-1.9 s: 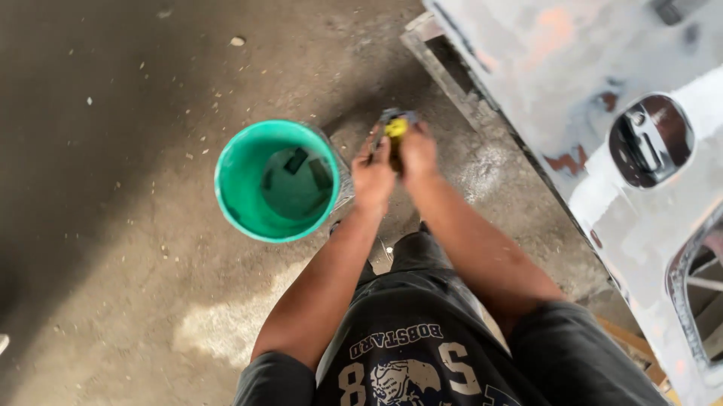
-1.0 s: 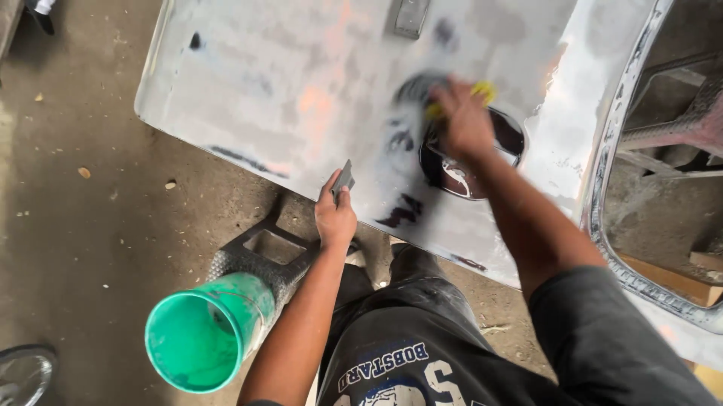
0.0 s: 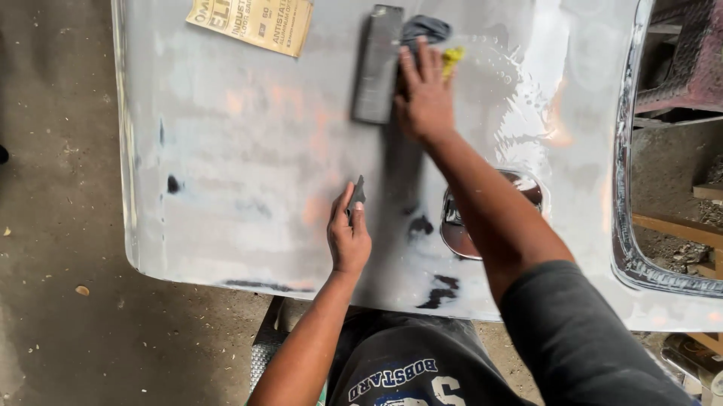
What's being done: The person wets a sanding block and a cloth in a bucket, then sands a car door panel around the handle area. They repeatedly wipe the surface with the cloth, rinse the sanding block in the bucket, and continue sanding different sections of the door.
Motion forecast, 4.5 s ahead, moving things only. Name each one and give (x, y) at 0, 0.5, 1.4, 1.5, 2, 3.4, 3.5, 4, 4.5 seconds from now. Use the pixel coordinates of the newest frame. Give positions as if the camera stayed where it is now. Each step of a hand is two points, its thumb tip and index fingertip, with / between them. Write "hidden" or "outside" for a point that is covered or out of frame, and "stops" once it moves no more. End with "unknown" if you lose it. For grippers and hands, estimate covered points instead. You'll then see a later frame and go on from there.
gray and yellow cloth: (430, 47) (524, 96) (586, 128) (589, 124) (597, 119) (595, 118) (596, 118) (448, 135) (565, 130)
dark sandpaper with yellow-brown backing: (356, 197) (370, 183) (416, 152) (438, 163) (513, 135) (495, 153) (452, 155) (392, 180) (386, 185)
black rectangular sanding block: (377, 64) (317, 67) stops
left hand: (358, 204)/(351, 184) (367, 204)/(376, 171) (423, 185)/(427, 147) (458, 212)/(448, 164) (523, 179)/(511, 133) (502, 191)/(494, 151) (472, 191)/(469, 160) (402, 196)/(390, 172) (396, 203)/(378, 166)
right hand: (399, 100)/(405, 47) (501, 116)/(533, 90) (543, 150)/(577, 124) (545, 145)/(578, 120) (552, 141)/(576, 109) (551, 142)/(575, 112) (553, 142)/(576, 110) (439, 176)/(433, 142) (515, 139)/(547, 113)

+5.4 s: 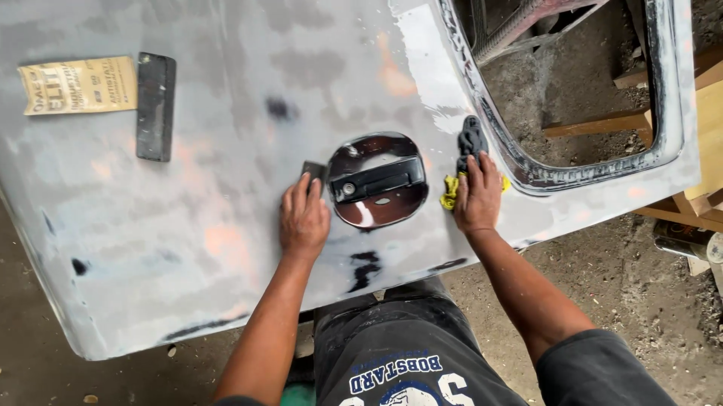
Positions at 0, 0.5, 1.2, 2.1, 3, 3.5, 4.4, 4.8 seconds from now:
gray and yellow cloth: (470, 161) (472, 161) (470, 159) (470, 159) (471, 160) (472, 161) (272, 224) (254, 202)
dark sandpaper with yellow-brown backing: (313, 177) (339, 190) (372, 206) (365, 212) (351, 217) (304, 236) (209, 256) (206, 263)
left hand: (320, 203)/(314, 181) (392, 168)/(384, 155) (371, 225)/(377, 204) (367, 228)/(367, 212) (362, 230)/(349, 212) (340, 247)/(309, 229) (233, 283)/(218, 252) (233, 292)/(216, 259)
right hand: (462, 178)/(470, 157) (462, 181)/(467, 155) (459, 182)/(464, 156) (461, 183)/(466, 158) (460, 182)/(465, 156) (453, 186)/(464, 159) (277, 266)/(257, 238) (246, 235)/(234, 206)

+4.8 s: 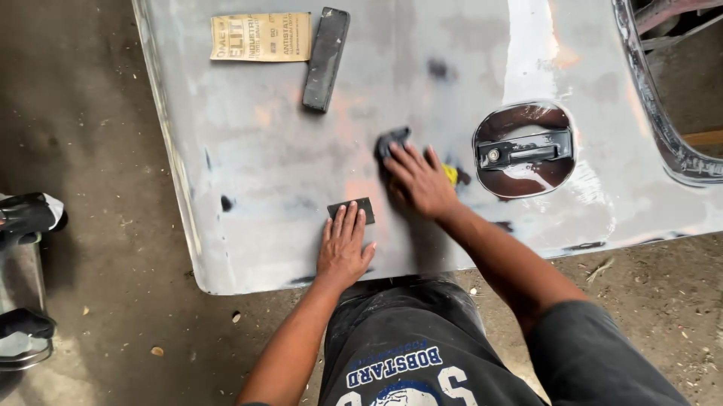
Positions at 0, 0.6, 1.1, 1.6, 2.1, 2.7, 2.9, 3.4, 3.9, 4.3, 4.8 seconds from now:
gray and yellow cloth: (409, 158) (402, 123) (338, 198) (427, 211) (323, 206) (280, 207) (279, 216) (283, 127) (272, 117) (247, 99) (176, 6)
dark sandpaper with yellow-brown backing: (351, 212) (299, 206) (243, 210) (246, 223) (227, 201) (198, 169) (175, 156) (179, 73) outside outside outside
left hand: (374, 244)/(360, 210) (318, 235)/(307, 203) (253, 246)/(253, 210) (251, 262)/(255, 223) (228, 230)/(236, 203) (181, 174)/(199, 167) (162, 158)/(175, 151) (167, 65)/(179, 63) outside outside outside
right hand: (394, 189)/(389, 160) (370, 153)/(372, 123) (291, 228)/(304, 203) (375, 224)/(404, 212) (265, 223)/(286, 202) (214, 200)/(239, 192) (213, 203)/(242, 205) (213, 96)/(242, 94) (221, 83)/(240, 83) (208, 55)/(233, 70) outside

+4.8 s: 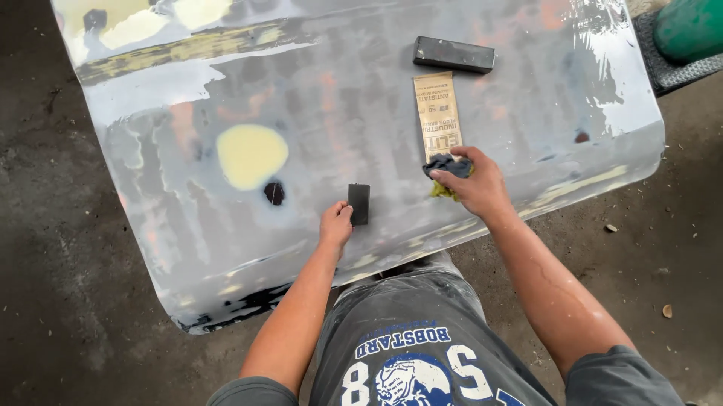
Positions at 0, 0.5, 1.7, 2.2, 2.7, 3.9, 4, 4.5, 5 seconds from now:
gray and yellow cloth: (447, 174) (401, 117) (374, 146) stops
dark sandpaper with yellow-brown backing: (358, 204) (336, 214) (398, 220) (418, 228) (389, 225) (360, 225) (360, 223) (359, 240) (359, 248)
left hand: (350, 206)/(356, 206) (328, 218)/(334, 218) (411, 247)/(394, 208) (394, 234)/(403, 237) (371, 230)/(376, 236) (312, 225)/(309, 231) (299, 217)/(296, 224) (307, 239)/(313, 212) (308, 249)/(316, 213)
right hand: (435, 175)/(453, 154) (411, 118)/(418, 93) (407, 224)/(405, 213) (441, 226)/(437, 220) (400, 232)/(409, 216) (410, 233)/(404, 224) (420, 231)/(415, 225) (420, 238)/(412, 227) (419, 236)/(406, 226)

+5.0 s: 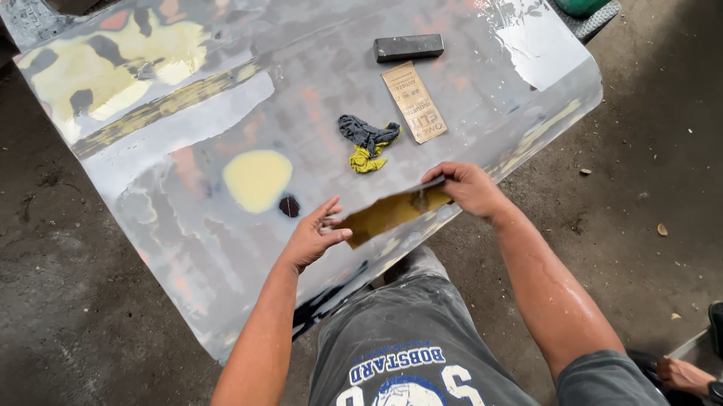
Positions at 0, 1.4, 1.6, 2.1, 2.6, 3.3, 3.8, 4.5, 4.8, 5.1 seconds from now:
dark sandpaper with yellow-brown backing: (391, 213) (353, 182) (353, 168) (329, 170) (314, 192) (312, 205) (313, 206) (305, 202) (307, 200) (314, 196)
black rectangular sanding block: (409, 47) (411, 38) (405, 64) (339, 164) (323, 193) (318, 203) (318, 199) (313, 196) (316, 200) (321, 193)
left hand: (344, 230)/(340, 198) (324, 176)/(353, 169) (322, 159)/(352, 151) (305, 163)/(340, 149) (288, 183)/(323, 169) (286, 194)/(318, 181) (292, 192)/(325, 182) (280, 192)/(315, 177) (282, 191)/(316, 175) (292, 187)/(325, 174)
right hand: (441, 184)/(427, 179) (423, 56)/(426, 32) (409, 83)/(419, 66) (344, 188)/(347, 161) (328, 211)/(340, 174) (326, 221)/(333, 188) (324, 217)/(332, 190) (317, 217)/(327, 186) (318, 217)/(329, 195) (324, 209)/(332, 182)

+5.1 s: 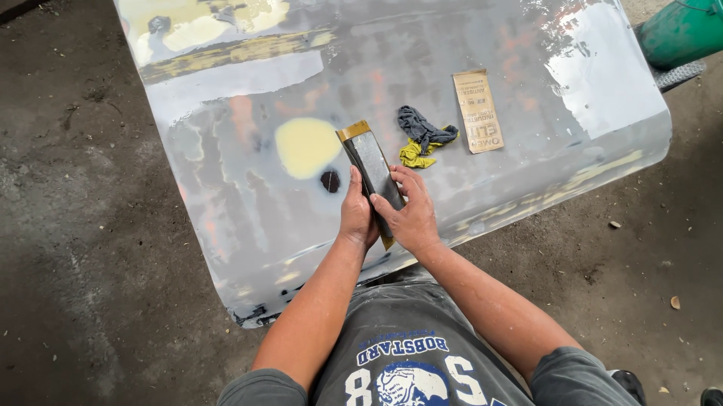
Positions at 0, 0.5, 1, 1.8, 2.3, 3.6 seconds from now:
gray and yellow cloth: (421, 135) (421, 135) (419, 131) (342, 128) stops
dark sandpaper with yellow-brown backing: (368, 183) (406, 153) (477, 142) (414, 105) (399, 104) (437, 37)
black rectangular sanding block: (375, 182) (410, 159) (479, 147) (421, 110) (405, 109) (439, 42)
left hand: (350, 168)/(383, 164) (390, 150)/(414, 152) (450, 136)/(445, 131) (365, 124)/(353, 105) stops
right hand: (375, 197)/(390, 173) (413, 183)/(423, 156) (478, 163)/(486, 151) (422, 134)/(421, 107) (410, 136)/(405, 108) (431, 66)/(439, 39)

